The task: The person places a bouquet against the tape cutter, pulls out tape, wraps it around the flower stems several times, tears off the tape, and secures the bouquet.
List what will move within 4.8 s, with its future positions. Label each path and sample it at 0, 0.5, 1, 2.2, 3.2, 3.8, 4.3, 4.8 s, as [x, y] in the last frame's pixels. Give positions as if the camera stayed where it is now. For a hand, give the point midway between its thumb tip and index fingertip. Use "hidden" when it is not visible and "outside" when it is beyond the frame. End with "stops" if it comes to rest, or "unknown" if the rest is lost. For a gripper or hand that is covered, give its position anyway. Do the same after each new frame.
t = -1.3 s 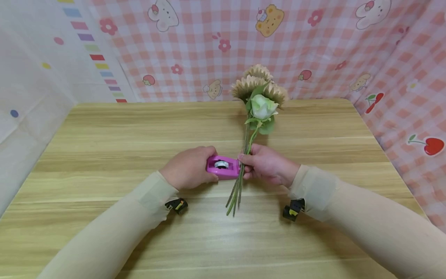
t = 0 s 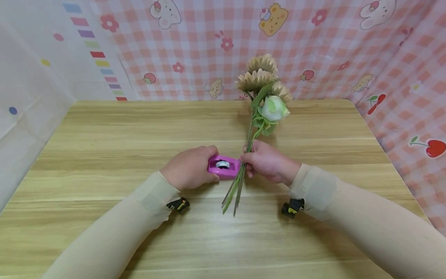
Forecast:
artificial flower bouquet: [254, 127] [261, 125] [262, 124] [265, 125] [266, 124] stops

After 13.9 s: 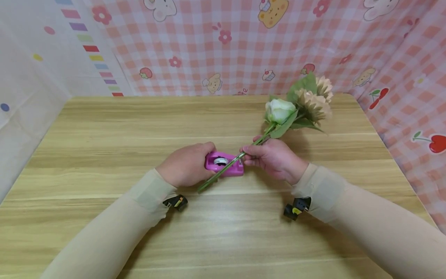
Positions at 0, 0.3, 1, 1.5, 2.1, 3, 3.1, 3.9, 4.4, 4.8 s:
right hand: [246, 145] [245, 144] [244, 143] [242, 145] [237, 144] [242, 147] [242, 147] [243, 145] stops

